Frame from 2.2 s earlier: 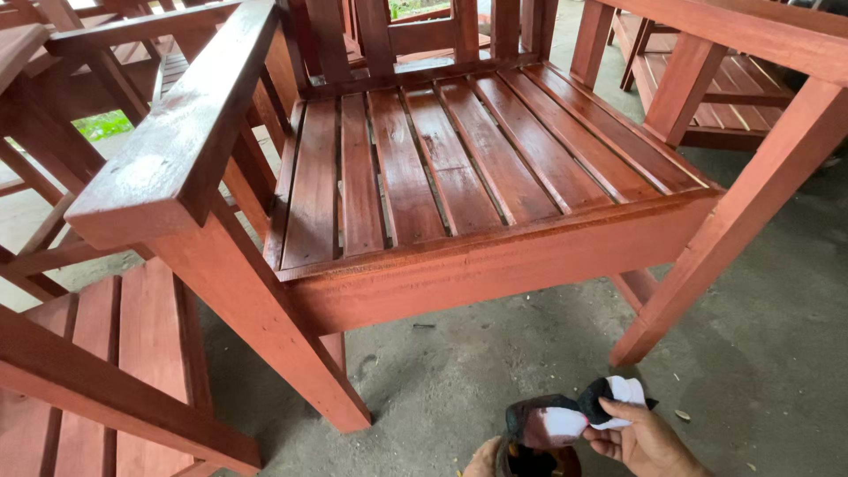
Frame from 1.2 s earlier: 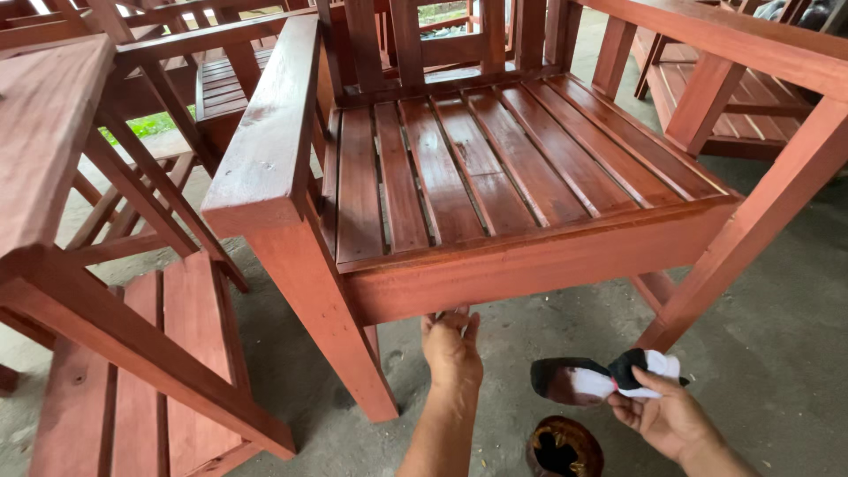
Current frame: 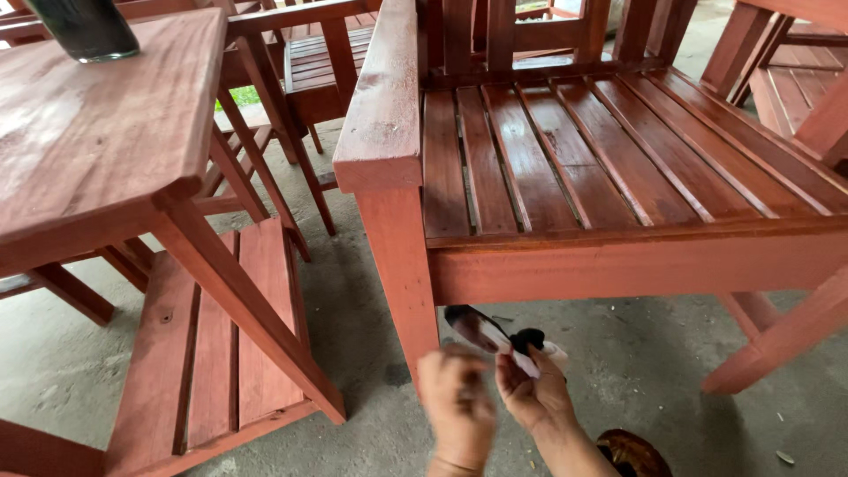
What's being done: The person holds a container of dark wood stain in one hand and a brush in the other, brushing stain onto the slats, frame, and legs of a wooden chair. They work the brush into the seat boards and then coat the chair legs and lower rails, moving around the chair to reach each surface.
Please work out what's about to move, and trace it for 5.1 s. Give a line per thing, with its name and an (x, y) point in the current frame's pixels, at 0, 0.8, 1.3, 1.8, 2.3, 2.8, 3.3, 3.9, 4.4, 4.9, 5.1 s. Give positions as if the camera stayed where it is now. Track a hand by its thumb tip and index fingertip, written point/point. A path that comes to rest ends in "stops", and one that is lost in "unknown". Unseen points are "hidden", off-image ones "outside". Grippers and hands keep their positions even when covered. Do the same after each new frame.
brush wrapped in black and white cloth: (506, 342) (497, 384) (499, 385) (543, 370) (682, 404) (733, 429) (620, 381) (474, 347) (475, 340) (477, 333) (483, 355)
round brown stain container: (633, 457) (633, 457) (633, 457) (633, 457) (633, 457) (644, 473) (558, 450) (439, 419) (433, 424) (426, 421) (433, 419)
left hand: (471, 382)/(482, 367) (433, 373)/(426, 356) (432, 401)/(432, 385) (458, 413)/(459, 394) (567, 447)/(568, 401) outside/(604, 431) outside/(525, 424) (463, 448)/(416, 401) (457, 457)/(415, 411) (451, 443)/(405, 404) (458, 439)/(409, 399)
right hand: (528, 325)/(507, 328) (508, 372)/(504, 372) (504, 373)/(501, 370) (558, 361)/(552, 358) (713, 403)/(706, 394) (764, 431)/(752, 423) (640, 375)/(634, 368) (472, 352)/(482, 338) (472, 276)/(475, 274) (479, 341)/(483, 324) (492, 369)/(494, 351)

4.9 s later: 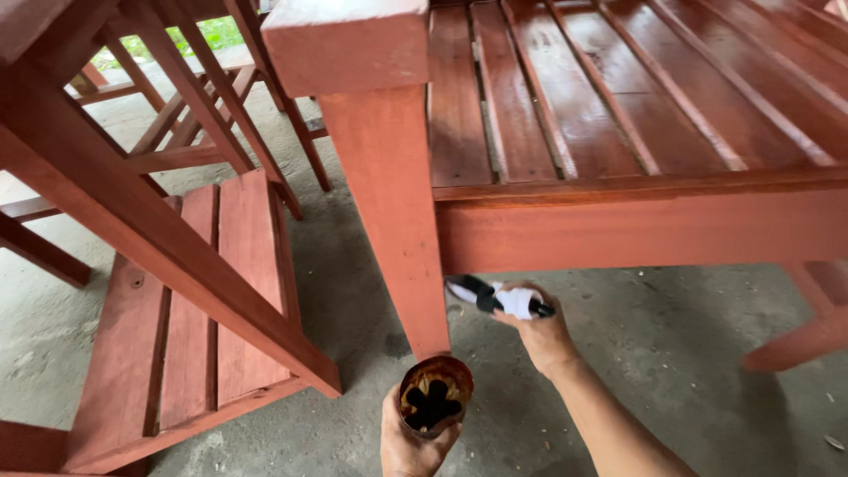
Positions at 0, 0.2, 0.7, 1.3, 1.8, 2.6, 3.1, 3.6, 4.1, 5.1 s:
brush wrapped in black and white cloth: (490, 297) (497, 321) (513, 327) (530, 306) (494, 271) (486, 269) (503, 298) (515, 361) (501, 371) (505, 345)
round brown stain container: (433, 396) (441, 394) (436, 400) (425, 399) (425, 397) (413, 395) (416, 397) (403, 394) (403, 392) (398, 387)
left hand: (460, 414)/(409, 372) (468, 411)/(413, 367) (464, 420)/(407, 369) (456, 419)/(400, 369) (455, 417)/(402, 362) (442, 419)/(395, 364) (448, 410)/(394, 361) (435, 414)/(379, 366) (434, 415)/(377, 367) (436, 398)/(375, 357)
right hand: (492, 306)/(497, 287) (506, 336)/(509, 317) (533, 345)/(530, 321) (543, 309)/(548, 290) (498, 242)/(510, 230) (499, 220)/(493, 222) (512, 293)/(509, 285) (521, 350)/(530, 341) (497, 360)/(510, 345) (513, 335)/(511, 330)

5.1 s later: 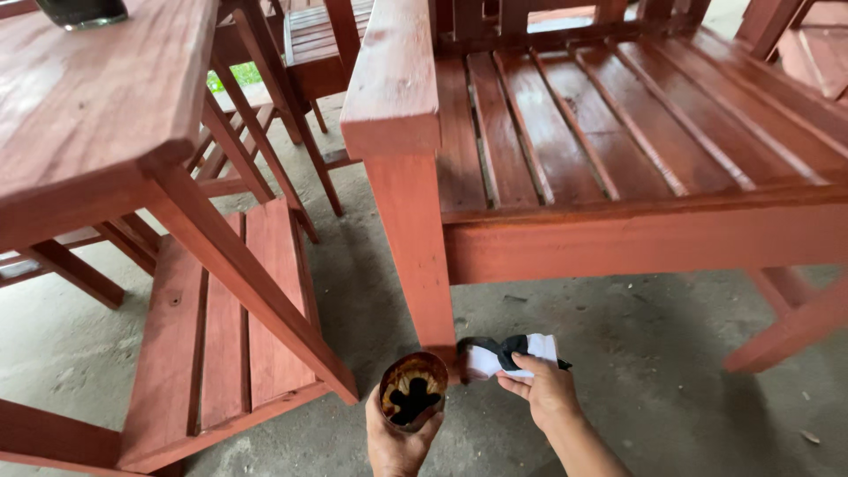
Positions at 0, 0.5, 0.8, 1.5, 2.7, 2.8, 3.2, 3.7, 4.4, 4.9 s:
brush wrapped in black and white cloth: (506, 355) (507, 326) (510, 291) (553, 158) (475, 308) (482, 258) (473, 257) (472, 337) (486, 314) (467, 271)
round brown stain container: (412, 391) (423, 383) (420, 376) (414, 360) (390, 314) (398, 315) (386, 306) (346, 284) (355, 278) (358, 278)
left hand: (445, 404)/(389, 368) (457, 393)/(393, 352) (452, 386)/(391, 343) (454, 348)/(387, 296) (424, 347)/(384, 289) (427, 350)/(382, 297) (420, 339)/(371, 282) (386, 305)/(324, 257) (392, 300)/(326, 260) (399, 295)/(323, 258)
right hand: (512, 346)/(511, 341) (518, 329)/(524, 316) (521, 292)/(527, 276) (579, 149)/(576, 138) (496, 378)/(490, 360) (482, 311)/(471, 303) (462, 299)/(470, 270) (476, 374)/(475, 356) (487, 360)/(476, 348) (452, 323)/(466, 303)

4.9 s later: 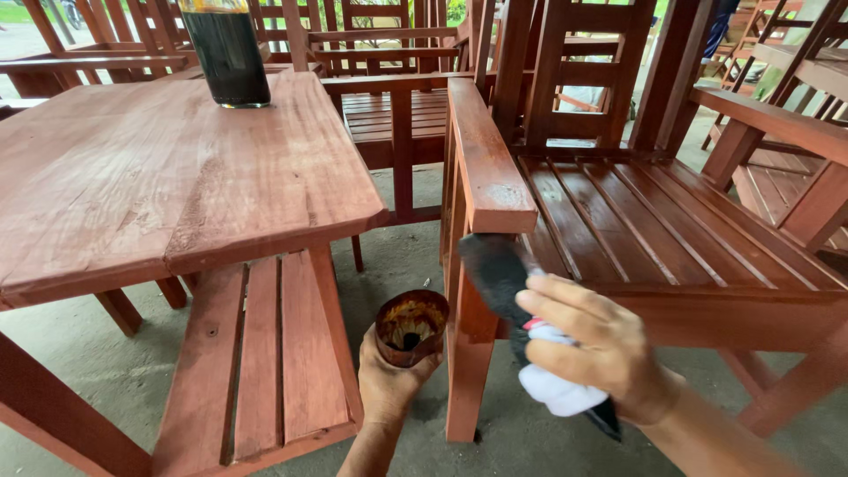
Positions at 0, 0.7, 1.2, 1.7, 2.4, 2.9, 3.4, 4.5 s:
brush wrapped in black and white cloth: (534, 325) (508, 378) (491, 390) (496, 404) (492, 428) (467, 466) (496, 441) (510, 448)
round brown stain container: (411, 329) (406, 316) (400, 318) (407, 323) (414, 342) (411, 352) stops
left hand: (447, 346)/(381, 309) (436, 340)/(385, 307) (433, 342)/(372, 309) (438, 344)/(382, 314) (439, 367)/(390, 335) (434, 378)/(385, 347) stops
right hand: (520, 363)/(533, 348) (513, 412)/(510, 404) (480, 404)/(481, 398) (489, 413)/(492, 408) (492, 442)/(491, 432) (452, 473)/(449, 463) (494, 454)/(490, 443) (509, 474)/(511, 464)

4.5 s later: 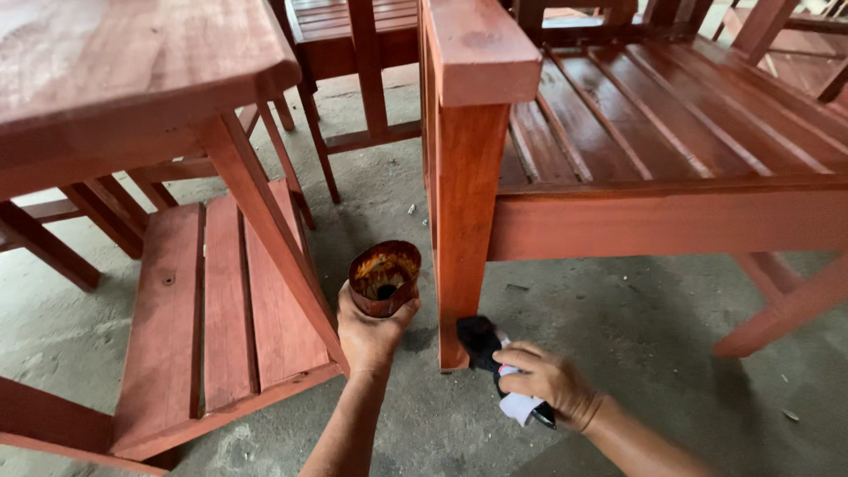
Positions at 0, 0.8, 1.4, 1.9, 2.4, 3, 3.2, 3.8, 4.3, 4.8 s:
brush wrapped in black and white cloth: (504, 370) (476, 394) (475, 390) (502, 352) (541, 284) (478, 382) (476, 397) (478, 396) (468, 381) (497, 300)
round brown stain container: (384, 278) (382, 295) (393, 288) (401, 288) (392, 284) (391, 292) (390, 299) (388, 302) (391, 300) (397, 291)
left hand: (417, 298)/(360, 272) (410, 318)/(362, 293) (422, 312)/(369, 285) (432, 309)/(376, 280) (428, 300)/(362, 270) (424, 311)/(364, 282) (419, 321)/(362, 292) (414, 327)/(362, 298) (420, 323)/(362, 293) (432, 311)/(363, 276)
right hand: (504, 395)/(505, 386) (468, 409)/(463, 399) (464, 403)/(461, 394) (503, 378)/(497, 358) (533, 316)/(537, 284) (475, 405)/(473, 394) (471, 416)/(468, 408) (474, 410)/(470, 402) (467, 394)/(461, 386) (497, 329)/(496, 307)

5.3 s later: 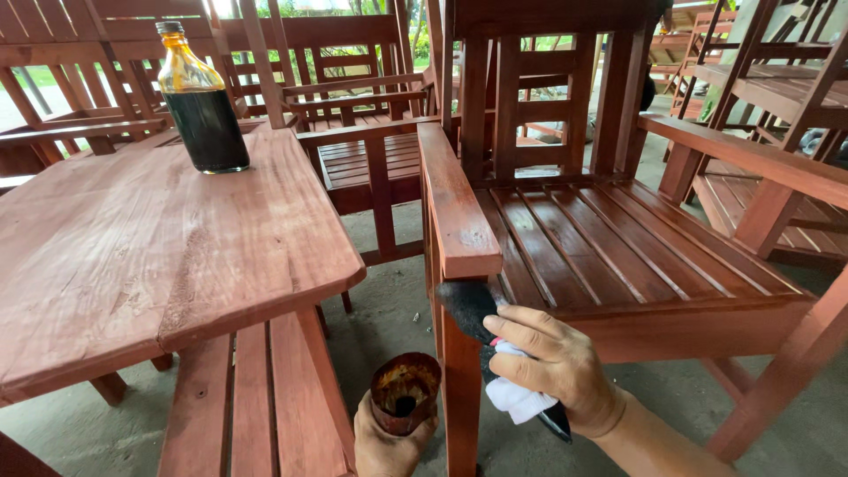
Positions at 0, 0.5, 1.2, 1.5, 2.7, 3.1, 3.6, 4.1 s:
brush wrapped in black and white cloth: (504, 355) (504, 360) (502, 408) (509, 373) (530, 321) (550, 356) (552, 351) (462, 396)
round brown stain container: (404, 392) (402, 396) (403, 397) (405, 396) (407, 386) (397, 379) (414, 360) (439, 373)
left hand: (440, 408)/(378, 375) (438, 408)/(369, 378) (439, 409)/(374, 384) (437, 414)/(374, 389) (442, 396)/(386, 369) (429, 386)/(383, 361) (451, 388)/(382, 341) (479, 402)/(416, 345)
right hand: (495, 382)/(499, 365) (491, 390)/(501, 379) (502, 444)/(511, 437) (511, 412)/(515, 404) (528, 334)/(544, 335) (537, 376)/(545, 366) (553, 377)/(549, 377) (457, 406)/(451, 401)

